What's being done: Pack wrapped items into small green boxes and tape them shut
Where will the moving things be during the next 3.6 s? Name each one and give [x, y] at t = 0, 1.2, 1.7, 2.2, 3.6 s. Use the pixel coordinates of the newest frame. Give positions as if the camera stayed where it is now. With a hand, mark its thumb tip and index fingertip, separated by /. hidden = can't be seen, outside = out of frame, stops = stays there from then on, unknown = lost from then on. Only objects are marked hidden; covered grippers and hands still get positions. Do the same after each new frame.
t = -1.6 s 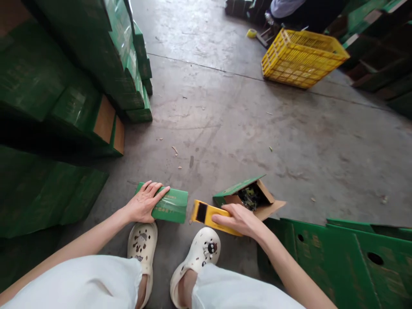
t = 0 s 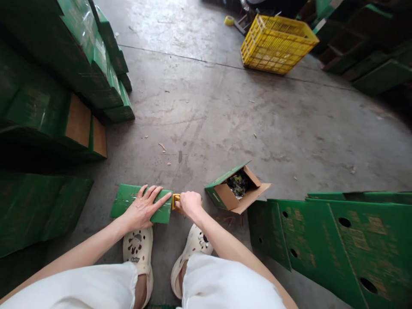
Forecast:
small green cardboard box: [142, 203] [148, 190] stops
yellow tape dispenser: [178, 203] [168, 205] [174, 217] [180, 222] [172, 214]
left hand: [153, 220]/[170, 193] [156, 188]/[155, 190] [143, 172]/[143, 176] [146, 174]/[147, 177] [151, 179]/[148, 174]
right hand: [180, 203]/[185, 203] [171, 207]/[185, 212] [176, 219]/[186, 227] [183, 224]/[183, 227] [176, 204]/[171, 218]

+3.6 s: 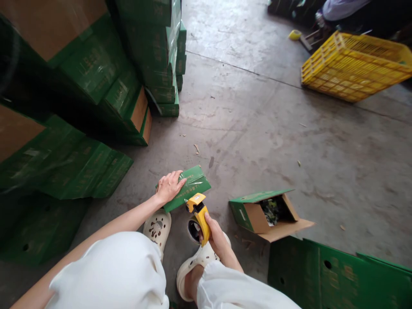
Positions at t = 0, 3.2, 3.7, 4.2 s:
small green cardboard box: [185, 188] [173, 167] [171, 158] [172, 159]
yellow tape dispenser: [198, 219] hidden [181, 183] [180, 186]
left hand: [185, 179]/[183, 173] [170, 186]/[172, 159] [160, 159]/[162, 142] [165, 177]/[167, 150]

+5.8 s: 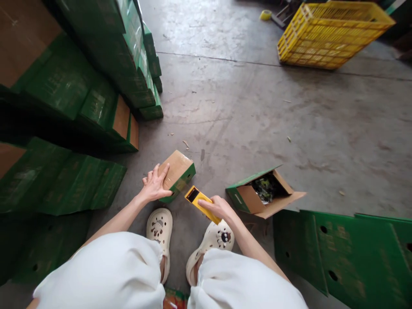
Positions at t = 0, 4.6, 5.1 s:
yellow tape dispenser: [202, 204] [216, 206] [216, 206]
small green cardboard box: [263, 193] [227, 177] [183, 167]
plastic-wrapped dark green items: [264, 189] [229, 173] [182, 165]
right hand: [196, 200]/[207, 208] [231, 195]/[233, 190] [191, 165]/[194, 163]

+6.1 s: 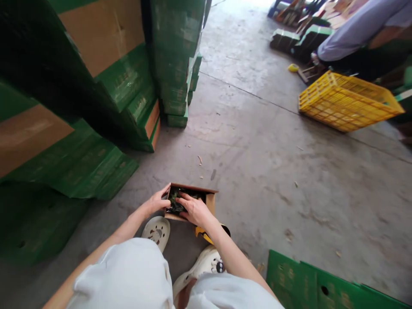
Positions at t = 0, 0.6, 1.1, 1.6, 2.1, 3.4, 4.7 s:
left hand: [170, 205]/[172, 183] [175, 199]/[179, 188] [175, 197]/[174, 201] [174, 195]/[175, 198] [176, 197]/[178, 198] [176, 205]/[175, 204] [178, 199]/[180, 193]
right hand: [183, 212]/[176, 200] [188, 208]/[182, 200] [183, 211]/[182, 205] [184, 209]/[183, 208] [181, 208]/[179, 210] [182, 212]/[181, 213] [191, 198]/[189, 196]

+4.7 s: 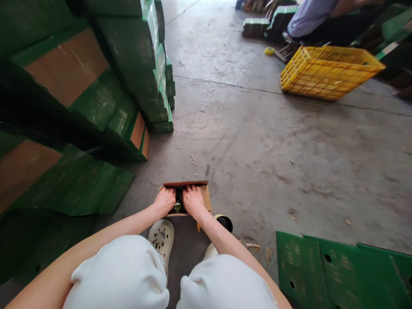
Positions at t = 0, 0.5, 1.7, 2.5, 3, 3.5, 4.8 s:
small green cardboard box: [185, 199] [186, 199] hidden [186, 241] [185, 222] [190, 217] [190, 218]
plastic-wrapped dark green items: [179, 201] [186, 200] [186, 226] [186, 226] [185, 221] [184, 219] [191, 216]
left hand: [172, 198]/[174, 193] [177, 207]/[176, 204] unknown
right hand: [184, 195]/[183, 194] [195, 206]/[195, 210] [234, 243]/[228, 228] [225, 264]/[223, 252] [196, 220]/[198, 216] [189, 221]/[192, 212] [182, 235]/[200, 224]

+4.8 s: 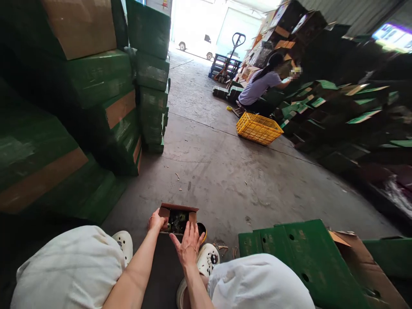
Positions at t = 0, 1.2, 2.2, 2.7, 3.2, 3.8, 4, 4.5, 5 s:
yellow tape dispenser: [201, 233] [201, 233] [201, 233] [201, 233] [198, 221] [194, 205] [193, 203] [188, 211] [183, 213]
right hand: [173, 232]/[185, 224] [174, 219]/[183, 214] [184, 220]/[181, 214] [196, 246]/[192, 236] unknown

